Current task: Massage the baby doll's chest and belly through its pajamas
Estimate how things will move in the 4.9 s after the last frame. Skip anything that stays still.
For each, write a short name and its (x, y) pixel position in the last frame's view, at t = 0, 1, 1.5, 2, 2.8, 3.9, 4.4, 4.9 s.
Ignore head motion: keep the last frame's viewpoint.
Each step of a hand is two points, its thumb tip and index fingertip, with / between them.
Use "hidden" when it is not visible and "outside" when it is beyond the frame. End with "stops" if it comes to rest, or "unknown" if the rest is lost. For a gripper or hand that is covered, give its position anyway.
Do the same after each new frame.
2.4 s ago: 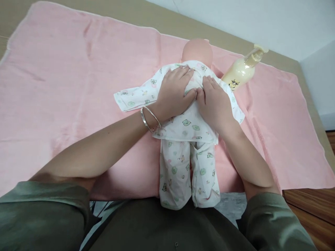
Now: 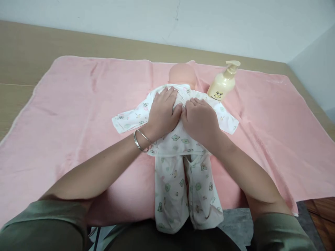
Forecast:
baby doll in white patterned pajamas: (182, 137) (183, 136) (188, 136) (190, 140) stops
left hand: (179, 104)/(179, 91) (177, 103)/(181, 91) (178, 102)/(181, 91) (174, 78)/(177, 77) (194, 44)/(218, 57) unknown
right hand: (185, 106)/(183, 109) (190, 101)/(182, 90) (192, 96)/(185, 83) (215, 78)/(218, 56) (213, 76)/(215, 59) (120, 209)/(90, 176) outside/(65, 217) (156, 140)/(142, 121)

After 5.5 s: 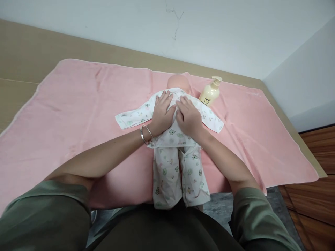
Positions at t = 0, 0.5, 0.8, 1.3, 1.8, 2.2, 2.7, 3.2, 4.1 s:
left hand: (176, 105)/(177, 95) (174, 107)/(177, 97) (174, 107)/(177, 97) (173, 107)/(178, 98) (177, 108)/(174, 95) (177, 110)/(179, 98) (177, 110)/(181, 107) (178, 110)/(180, 105) (179, 108)/(178, 99)
right hand: (179, 110)/(174, 101) (180, 110)/(179, 100) (181, 106)/(176, 97) (178, 112)/(173, 101) (181, 113)/(182, 102) (184, 105)/(183, 96) (184, 106)/(182, 102) (186, 105)/(183, 104) (187, 104)/(185, 104)

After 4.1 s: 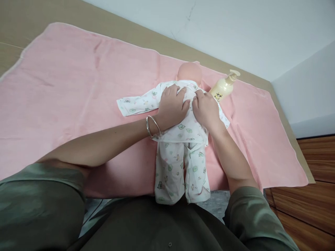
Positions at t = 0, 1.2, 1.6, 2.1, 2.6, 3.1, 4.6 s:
right hand: (197, 97)/(193, 96) (195, 103)/(189, 101) (191, 100)/(187, 88) (190, 101)/(188, 92) (187, 101)/(187, 88) (189, 105)/(191, 95) (189, 104)/(186, 89)

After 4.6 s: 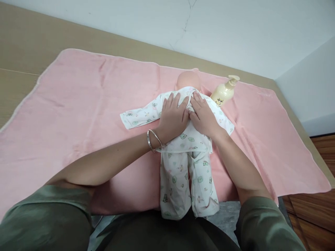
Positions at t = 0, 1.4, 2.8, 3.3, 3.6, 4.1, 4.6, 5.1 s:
right hand: (191, 111)/(186, 96) (193, 108)/(193, 101) (189, 107)/(190, 95) (190, 110)/(190, 98) stops

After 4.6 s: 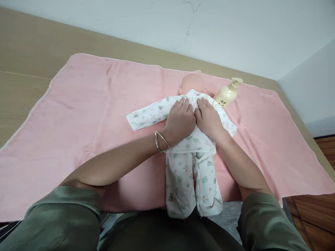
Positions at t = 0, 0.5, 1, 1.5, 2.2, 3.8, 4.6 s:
left hand: (192, 113)/(192, 105) (191, 112)/(192, 103) (191, 113)/(192, 104) (192, 114)/(193, 105) (189, 111)/(189, 100) (202, 85)/(204, 83) (209, 71)/(221, 78)
right hand: (198, 110)/(196, 101) (196, 110)/(195, 99) (196, 110)/(195, 99) (197, 110)/(195, 99) (197, 112)/(191, 99) (235, 92)/(233, 82) (219, 88)/(227, 74)

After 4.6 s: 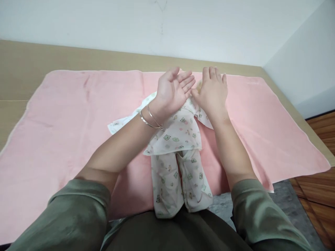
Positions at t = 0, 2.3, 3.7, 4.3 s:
left hand: (178, 69)/(194, 74) (163, 138)/(170, 113) (165, 108)/(169, 99) (165, 110)/(167, 98)
right hand: (194, 84)/(201, 69) (127, 212)/(106, 170) (172, 107)/(173, 94) (174, 105)/(175, 94)

